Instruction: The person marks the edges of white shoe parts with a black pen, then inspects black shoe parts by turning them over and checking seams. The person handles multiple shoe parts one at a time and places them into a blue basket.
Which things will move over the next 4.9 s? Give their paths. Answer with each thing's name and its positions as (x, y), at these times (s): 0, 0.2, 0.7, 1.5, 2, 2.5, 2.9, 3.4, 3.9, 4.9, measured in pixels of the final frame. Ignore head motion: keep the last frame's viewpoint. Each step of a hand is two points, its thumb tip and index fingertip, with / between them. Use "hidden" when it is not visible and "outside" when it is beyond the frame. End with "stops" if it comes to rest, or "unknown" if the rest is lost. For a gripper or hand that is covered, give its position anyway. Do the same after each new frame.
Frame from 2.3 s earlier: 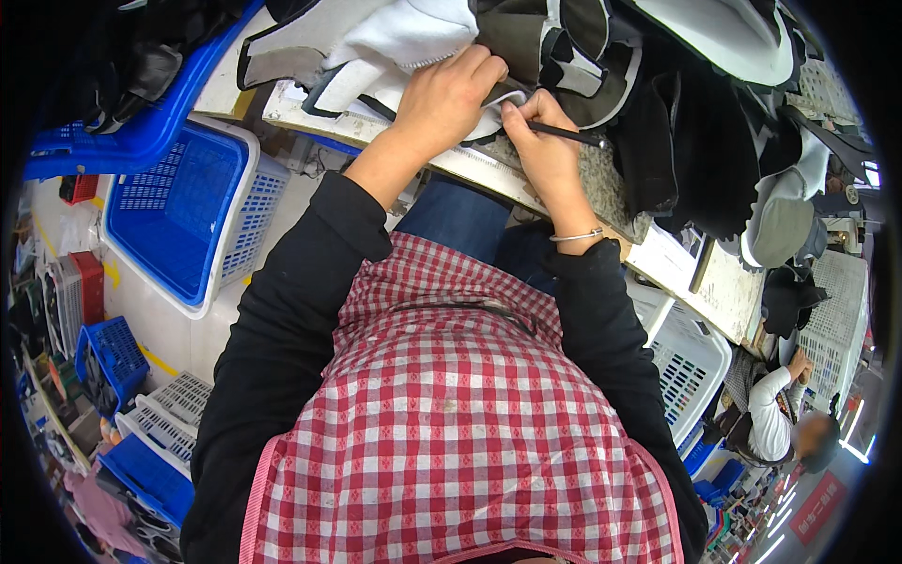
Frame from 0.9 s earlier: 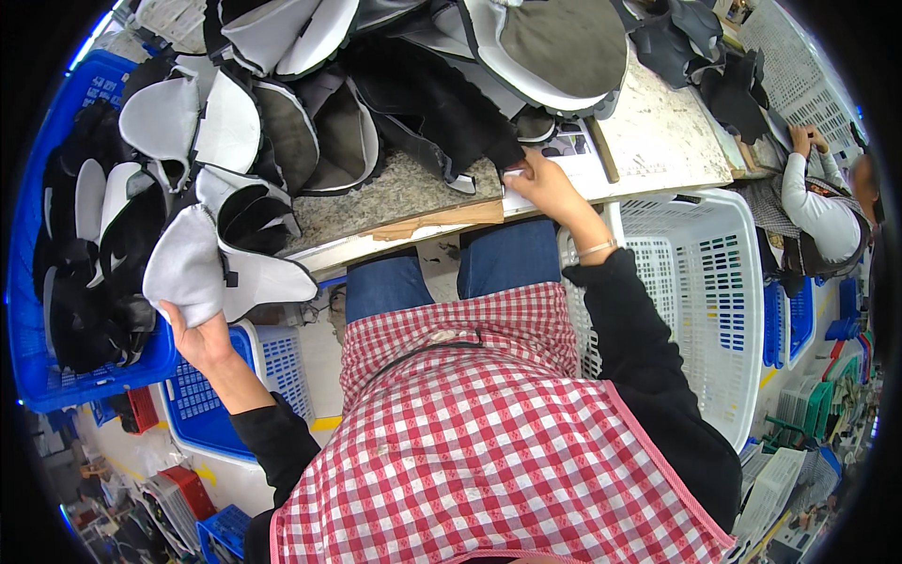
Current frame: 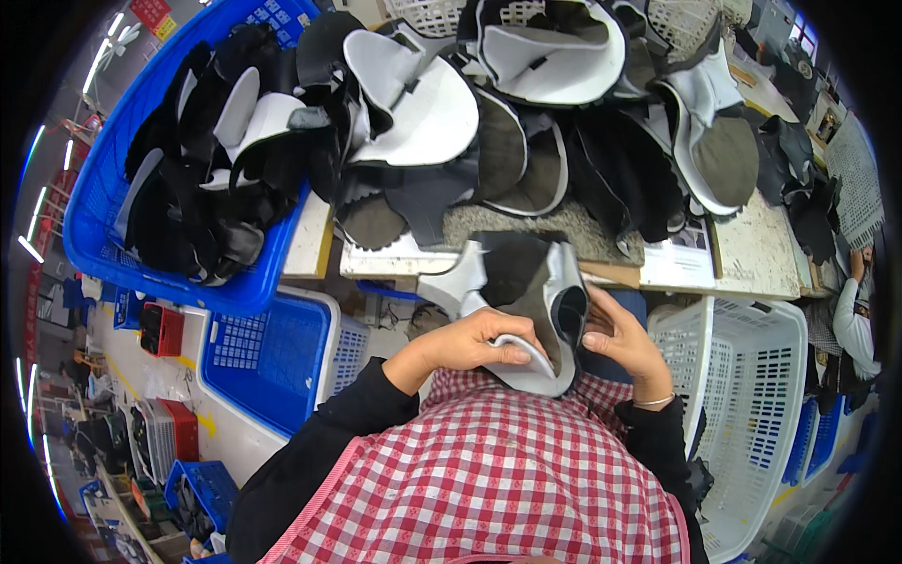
black shoe upper with white and olive lining: (514, 303) (514, 327) (582, 329) (582, 356) (546, 359) (536, 356) (530, 350) (529, 350) (528, 339) (547, 338)
left hand: (519, 355)/(528, 351) (524, 409)/(539, 402) (545, 307)/(556, 269) (527, 374)/(510, 336) (519, 380)/(508, 355) (499, 405)/(497, 395) (490, 405)/(493, 391) (489, 404)/(492, 390) (488, 389)/(484, 377) (503, 403)/(521, 387)
right hand: (584, 347)/(583, 289) (592, 311)/(582, 299) (643, 298)/(637, 277) (609, 371)/(616, 344) (561, 372)/(565, 363) (642, 295)/(637, 298) (562, 346)/(556, 347) (581, 349)/(578, 354) (614, 345)/(589, 386) (565, 381)/(550, 366)

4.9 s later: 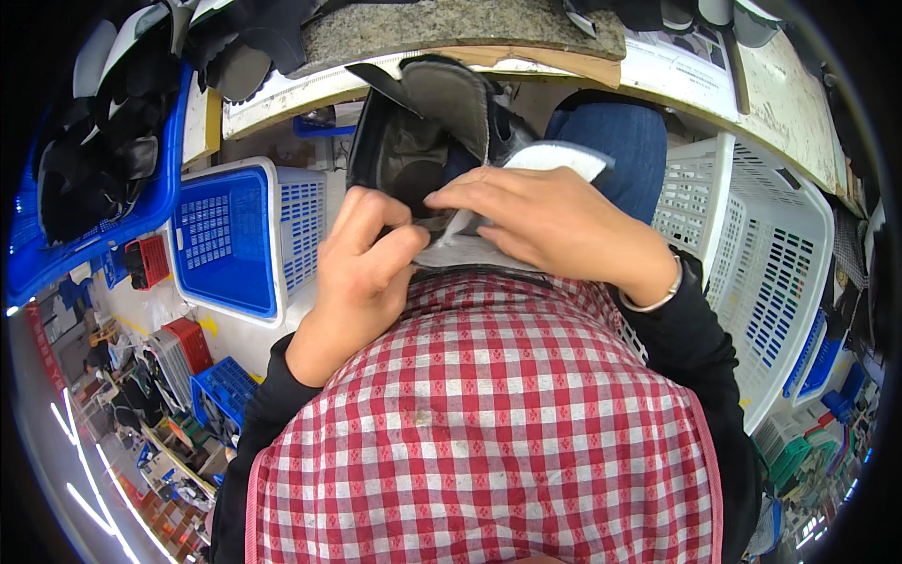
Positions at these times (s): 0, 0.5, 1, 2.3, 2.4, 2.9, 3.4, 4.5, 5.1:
black shoe upper with white and olive lining: (451, 158) (407, 215) (417, 211) hidden hidden outside outside outside (475, 57)
left hand: (397, 260)/(414, 236) (402, 308)/(386, 275) (401, 307)/(393, 285) (538, 45)/(637, 11) (543, 9)/outside (511, 66)/(554, 4) (471, 75)/(451, 10) (473, 49)/(476, 22) (378, 160)/(412, 128)
right hand: (488, 224)/(455, 202) (462, 258)/(444, 248) (479, 273)/(454, 260) outside outside outside outside (538, 6)/outside (546, 102)/(563, 72)

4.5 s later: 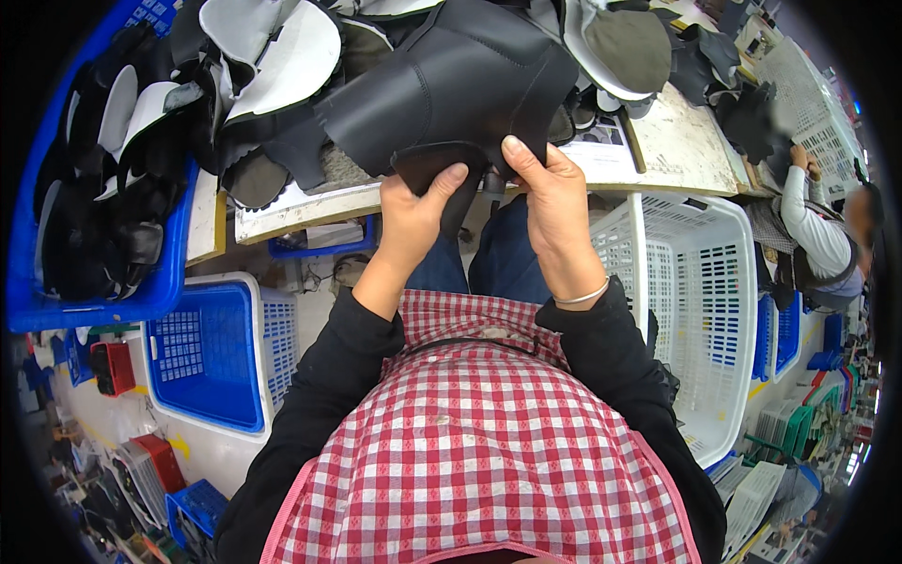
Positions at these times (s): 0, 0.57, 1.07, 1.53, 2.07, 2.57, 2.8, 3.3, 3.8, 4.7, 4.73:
black shoe upper with white and olive lining: (448, 106) (468, 183) (498, 276) (489, 264) (499, 274) (500, 274) (499, 271) (495, 269) (458, 294) (470, 294) (469, 294)
left hand: (464, 177)/(463, 156) (397, 262)/(417, 237) (437, 271)/(463, 304) (430, 284)/(429, 245) (482, 306)/(492, 291) (476, 304)/(493, 291) (475, 302)/(491, 289) (489, 297)/(489, 289) (441, 275)/(446, 268) (440, 285)/(459, 273) (441, 285)/(458, 272)
right hand: (506, 144)/(499, 135) (520, 208)/(525, 187) (532, 320)/(540, 315) (522, 301)/(522, 296) (505, 305)/(520, 300) (503, 298)/(519, 302) (502, 296)/(518, 301) (507, 301)/(514, 265) (487, 300)/(504, 291) (478, 304)/(468, 290) (477, 304)/(467, 290)

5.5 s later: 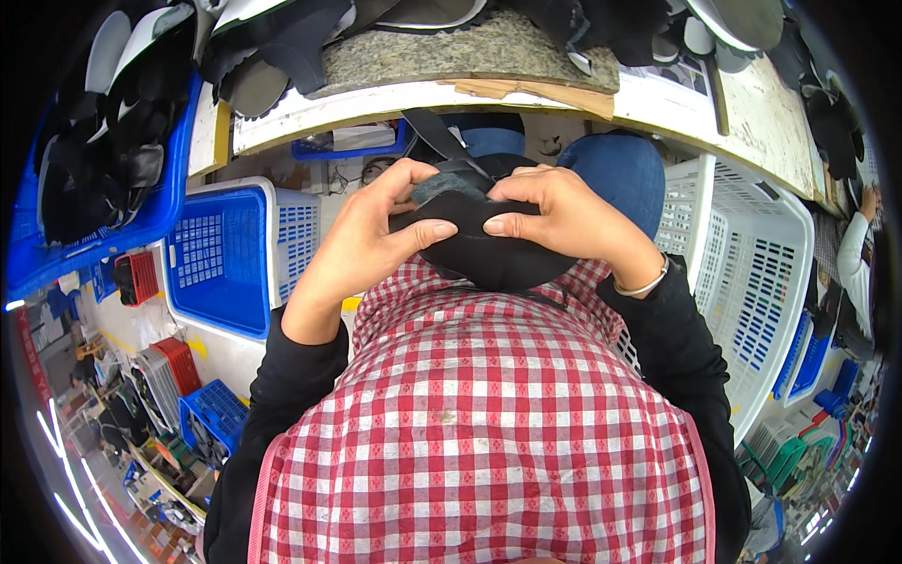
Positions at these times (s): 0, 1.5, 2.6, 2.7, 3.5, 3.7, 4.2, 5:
black shoe upper with white and olive lining: (479, 223) (473, 220) (535, 188) (539, 191) (535, 197) (542, 185) (485, 204) (524, 163)
left hand: (450, 228)/(443, 184) (436, 213)/(429, 202) (499, 217)/(520, 155) (554, 228)/(568, 171) (471, 255)/(471, 190) (484, 228)/(495, 190) (446, 158)/(428, 125) (573, 209)/(554, 203)
right hand: (486, 234)/(487, 207) (488, 238)/(499, 220) (594, 192)/(596, 183) (587, 193)/(590, 182) (623, 191)/(623, 178) (609, 210)/(620, 189) (565, 247)/(589, 207) (579, 226)/(606, 194)

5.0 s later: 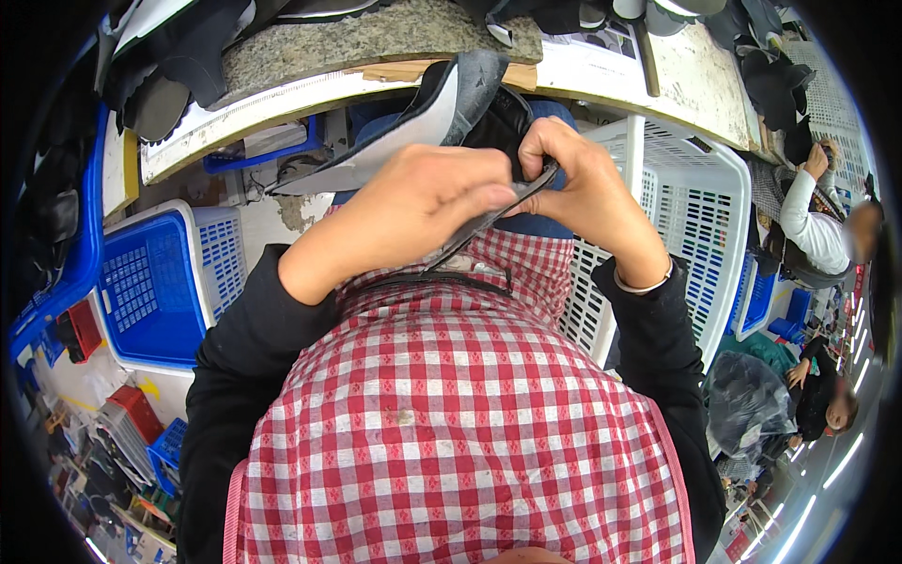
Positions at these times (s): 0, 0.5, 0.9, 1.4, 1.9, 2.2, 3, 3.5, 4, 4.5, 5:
black shoe upper with white and olive lining: (444, 148) (440, 175) (451, 170) (443, 153) (446, 152) (433, 170) (453, 191) (471, 187) (468, 179) (424, 146) (432, 176)
left hand: (502, 192)/(481, 187) (298, 350)/(301, 347) (415, 206)/(455, 199) (432, 174)/(446, 153) (435, 173)/(439, 166) (413, 187)/(420, 174) (398, 256)/(405, 241) (414, 278)/(445, 247) (422, 250)/(437, 235) (424, 218)/(459, 190) (404, 175)/(430, 144)
right hand: (510, 206)/(536, 169) (517, 209)/(536, 173) (513, 208)/(525, 169) (513, 201)/(527, 163) (510, 202)/(526, 162) (509, 206)/(518, 177) (530, 264)/(515, 224) (517, 238)/(524, 218) (530, 259)/(527, 227) (482, 220)/(479, 212) (444, 208)/(445, 204)

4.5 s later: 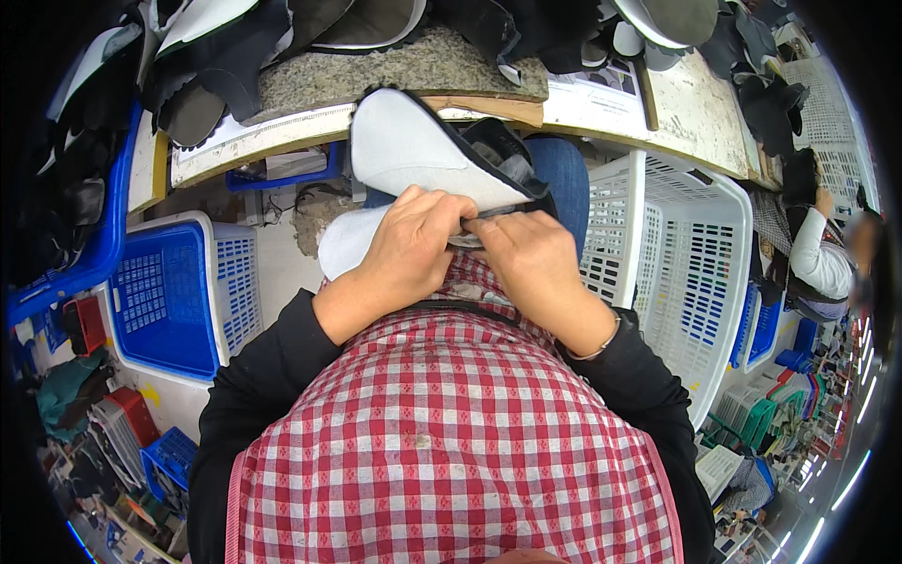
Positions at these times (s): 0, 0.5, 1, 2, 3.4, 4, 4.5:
black shoe upper with white and olive lining: (440, 176) (447, 205) (437, 209) (437, 228) (443, 220) stops
left hand: (437, 244)/(471, 218) (421, 202)/(446, 175) (414, 270)/(432, 257) (426, 207)/(440, 198) (431, 223)/(433, 210) (461, 227)/(461, 217) (466, 216)/(470, 201)
right hand: (491, 248)/(489, 241) (456, 236)/(457, 232) (458, 216)/(454, 202) (469, 223)/(471, 207) (489, 204)/(505, 184) (487, 204)/(501, 182) (495, 198)/(516, 186)

